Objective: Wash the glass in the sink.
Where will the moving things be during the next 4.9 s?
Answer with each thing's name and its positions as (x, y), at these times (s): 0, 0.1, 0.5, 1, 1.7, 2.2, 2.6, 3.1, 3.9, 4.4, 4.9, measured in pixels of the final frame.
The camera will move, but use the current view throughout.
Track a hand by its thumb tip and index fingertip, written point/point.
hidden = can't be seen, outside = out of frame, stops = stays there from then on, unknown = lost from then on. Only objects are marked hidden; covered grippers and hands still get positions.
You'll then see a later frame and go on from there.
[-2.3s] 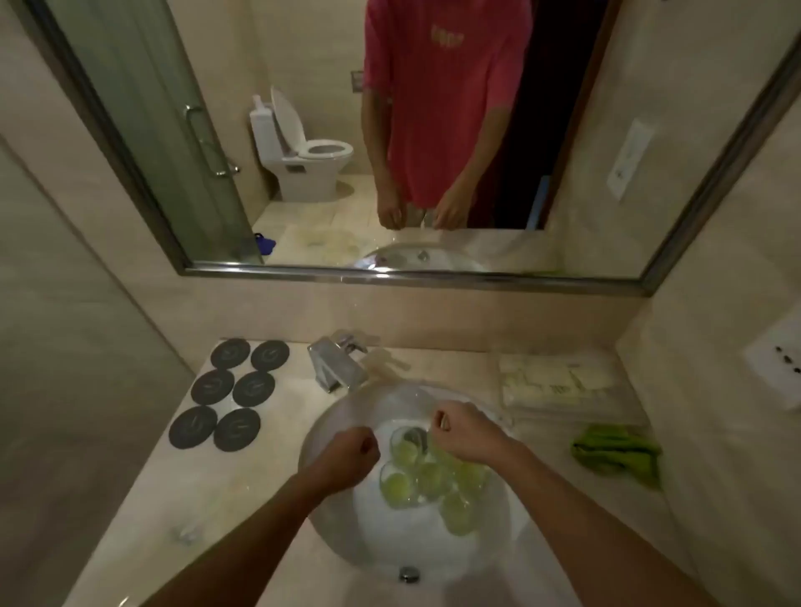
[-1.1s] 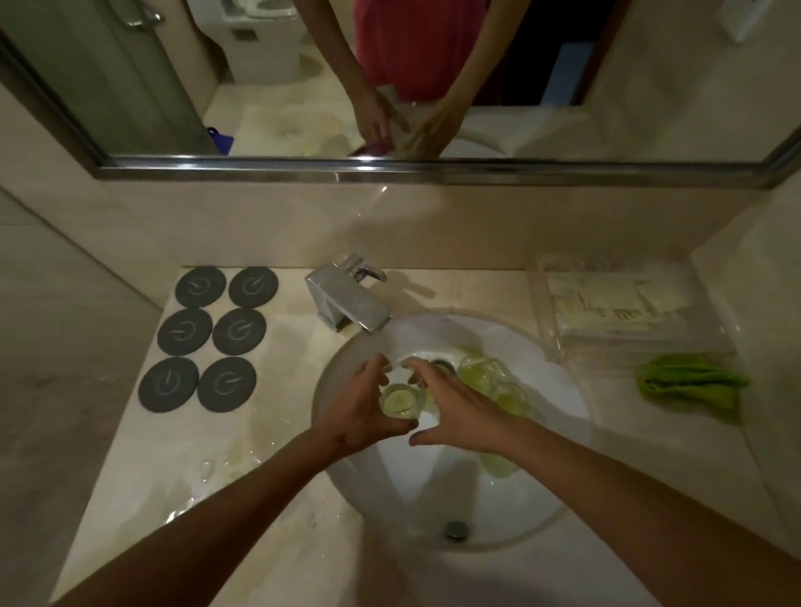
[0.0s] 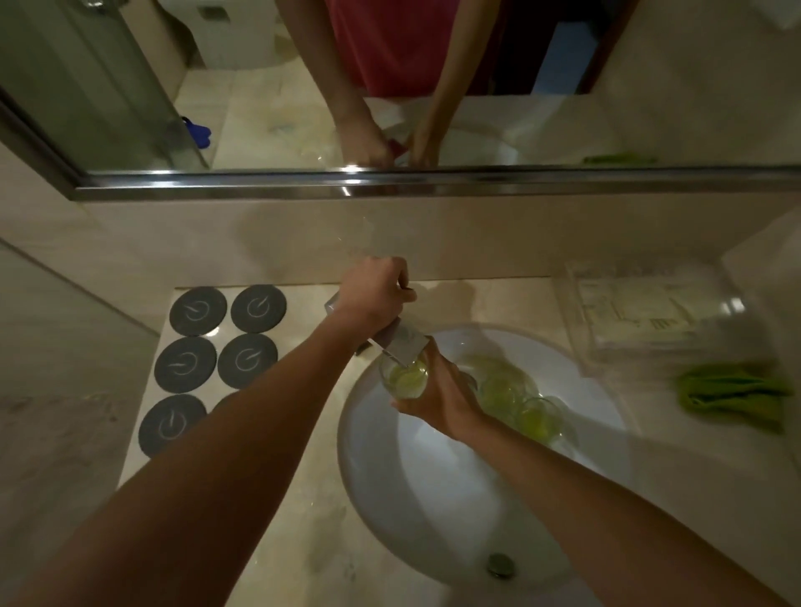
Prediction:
clear drinking glass: (405, 375) (405, 373) (407, 371) (403, 371) (407, 382) (405, 384) (404, 387) (398, 406) (401, 384) (399, 379) (404, 387)
left hand: (411, 287)/(401, 282) (412, 288)/(400, 283) (417, 277)/(399, 273) (376, 375)/(369, 366) (409, 388)/(415, 387) (409, 384)/(409, 372) (379, 363)/(398, 369) (367, 384)/(396, 398) (408, 412)/(392, 377) (404, 410)/(383, 375) (414, 419)/(400, 357)
right hand: (392, 401)/(412, 336) (391, 394)/(412, 335) (391, 393)/(412, 333) (393, 397)/(402, 347) (397, 415)/(411, 354) (385, 418)/(403, 358) (384, 423)/(406, 360) (377, 426)/(402, 390) (386, 382)/(409, 365) (416, 361)/(404, 367) (414, 361)/(415, 361)

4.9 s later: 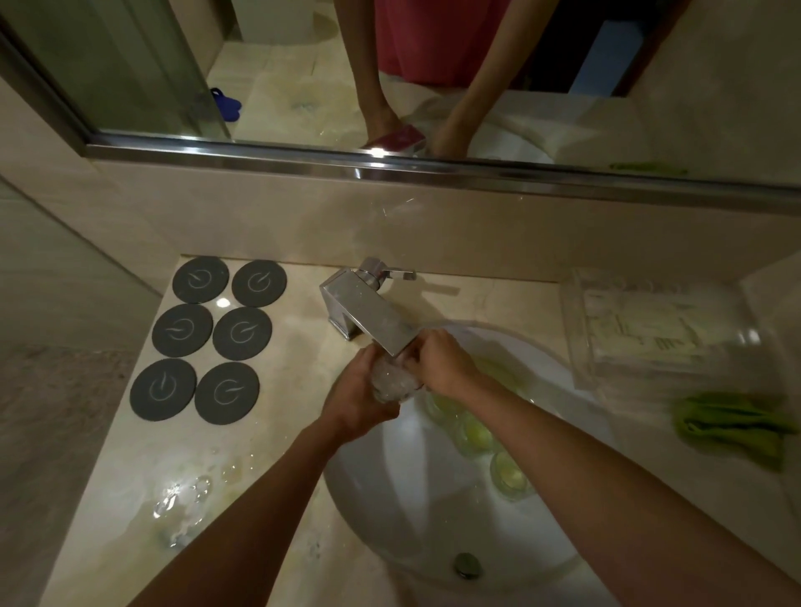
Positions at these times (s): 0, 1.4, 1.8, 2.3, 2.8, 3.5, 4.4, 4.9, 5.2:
clear drinking glass: (393, 378) (395, 376) (385, 378) (394, 397) (404, 391) (396, 382) (410, 373) (406, 382) (405, 370)
left hand: (398, 411)/(392, 347) (402, 412)/(394, 351) (412, 407)/(383, 357) (373, 380)/(376, 389) (386, 363)/(382, 364) (394, 389)/(407, 380) (410, 387)/(424, 378) (395, 394)/(409, 374) (403, 384)/(416, 371)
right hand: (405, 353)/(407, 353) (410, 363)/(407, 362) (386, 388)/(372, 393) (397, 396)/(398, 397) (407, 393)/(403, 391) (397, 365)/(405, 369) (417, 364)/(409, 369) (404, 369)/(399, 382) (410, 362)/(404, 360)

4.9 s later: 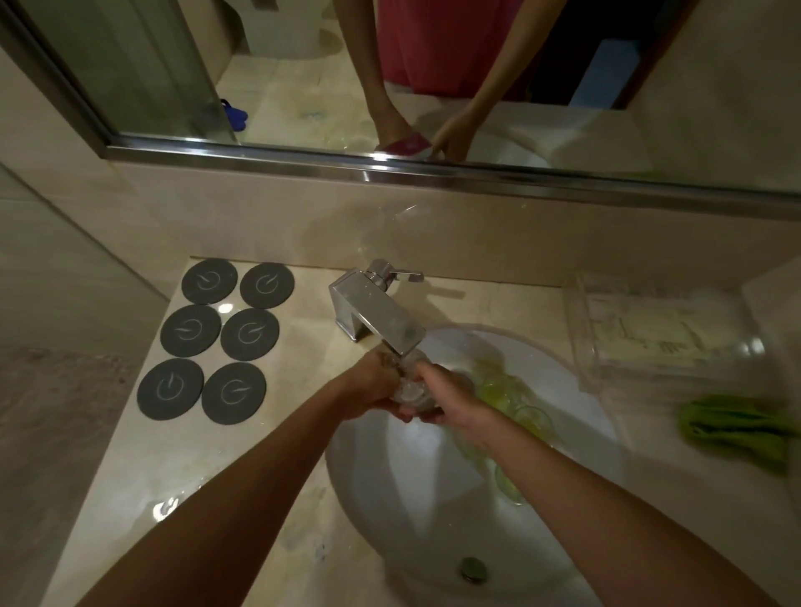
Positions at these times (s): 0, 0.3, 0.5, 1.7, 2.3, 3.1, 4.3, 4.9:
clear drinking glass: (414, 383) (413, 371) (408, 403) (414, 371) (413, 384) (393, 403) (398, 369) (409, 373)
left hand: (403, 395)/(417, 375) (411, 384)/(424, 372) (389, 373)/(395, 375) (392, 373)/(397, 362) (415, 380)/(409, 363) (421, 405)/(398, 404) (410, 390)/(396, 346) (412, 409)/(406, 372)
right hand: (413, 370)/(407, 383) (418, 363)/(412, 362) (405, 383)/(405, 398) (413, 369)/(407, 365) (413, 368)/(400, 377) (399, 366)/(398, 388) (405, 346)/(397, 359) (384, 379)/(407, 359)

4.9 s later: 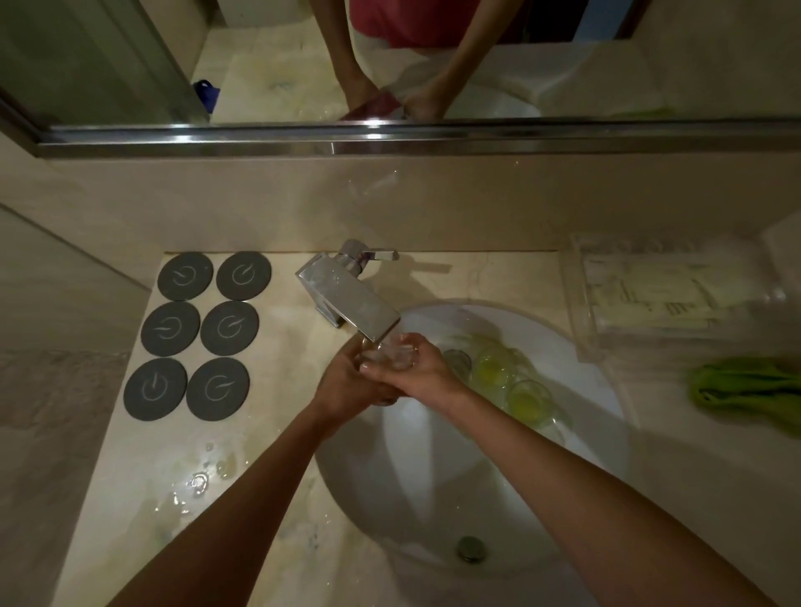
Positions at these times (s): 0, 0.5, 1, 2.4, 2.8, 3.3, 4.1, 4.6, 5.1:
clear drinking glass: (389, 358) (396, 347) (383, 392) (255, 413) stops
clear drinking glass: hidden hidden hidden (409, 409) (435, 390) (442, 377) (384, 356) (381, 359) (397, 361)
left hand: (396, 394)/(387, 356) (340, 398)/(344, 351) (329, 406)/(337, 376) (243, 378)/(247, 368) (383, 395)/(389, 388) (393, 398)/(393, 394) (374, 362)/(381, 358) (359, 348)/(377, 331) (338, 354)/(356, 344)
right hand: (363, 366)/(389, 342) (371, 378)/(401, 328) (362, 388)/(386, 378) (310, 439)/(322, 397) (424, 409)/(439, 365) (445, 403)/(434, 356) (380, 384)/(395, 332) (370, 384)/(390, 332) (373, 386)/(406, 339)

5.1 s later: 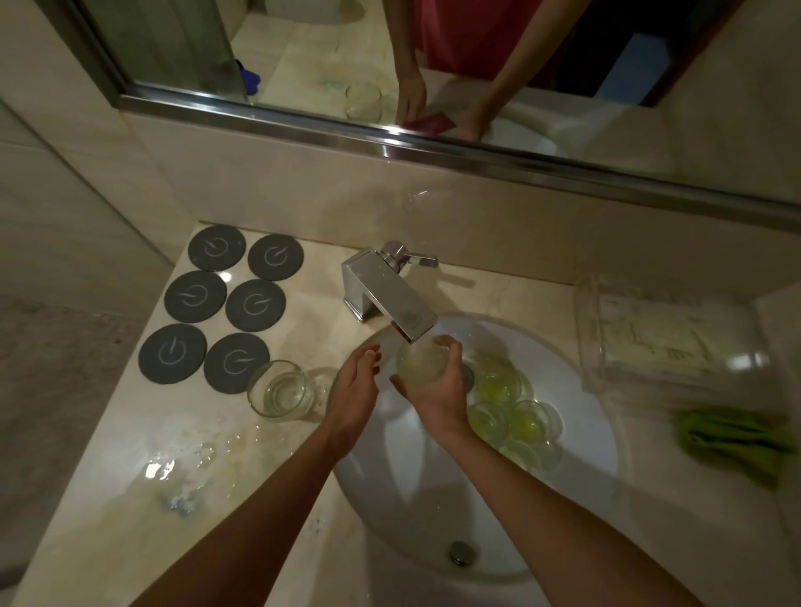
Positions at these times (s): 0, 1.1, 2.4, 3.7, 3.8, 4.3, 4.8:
clear drinking glass: (422, 363) (398, 395) (414, 355) (398, 362) (398, 361) (412, 360) (417, 365)
left hand: (367, 347)/(382, 340) (382, 369)/(382, 365) (434, 385)/(422, 357) (404, 393)/(393, 336) (404, 393)/(391, 340) (397, 373)/(407, 352) (397, 368)/(410, 365)
right hand: (391, 384)/(428, 344) (394, 363)/(388, 395) (422, 329)/(423, 349) (408, 381)/(408, 388) (416, 376)/(415, 386) (429, 359)/(435, 367) (414, 356)/(415, 347)

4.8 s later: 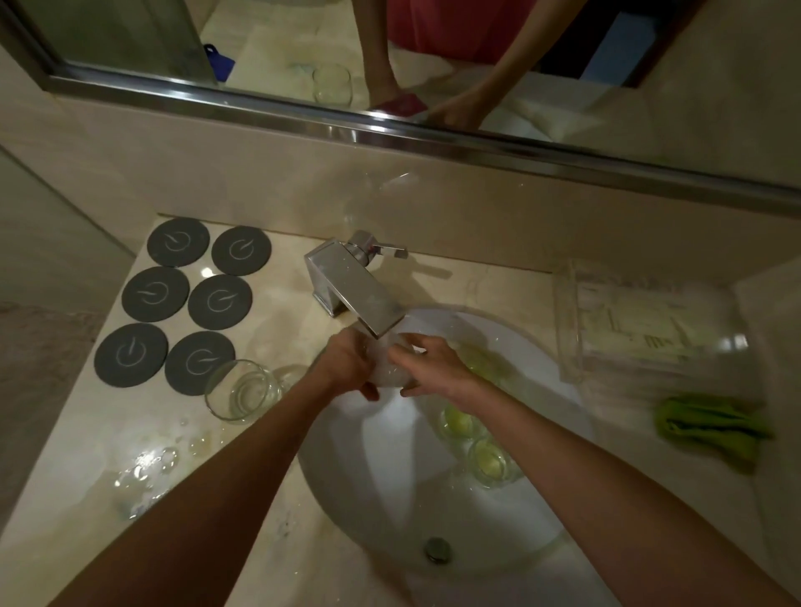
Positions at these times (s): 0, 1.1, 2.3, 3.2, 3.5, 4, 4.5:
clear drinking glass: (387, 360) (394, 352) (399, 366) (405, 363) (397, 359) stops
left hand: (369, 363)/(382, 360) (384, 375)/(396, 367) (390, 363)/(400, 359) (398, 368)/(402, 362) (381, 360)/(377, 343) (390, 368)/(392, 366) (381, 375)/(390, 355)
right hand: (385, 351)/(389, 341) (394, 338)/(397, 333) (392, 343)/(389, 358) (394, 350)/(390, 350) (397, 355)/(394, 341) (392, 357)/(399, 353) (386, 376)/(389, 353)

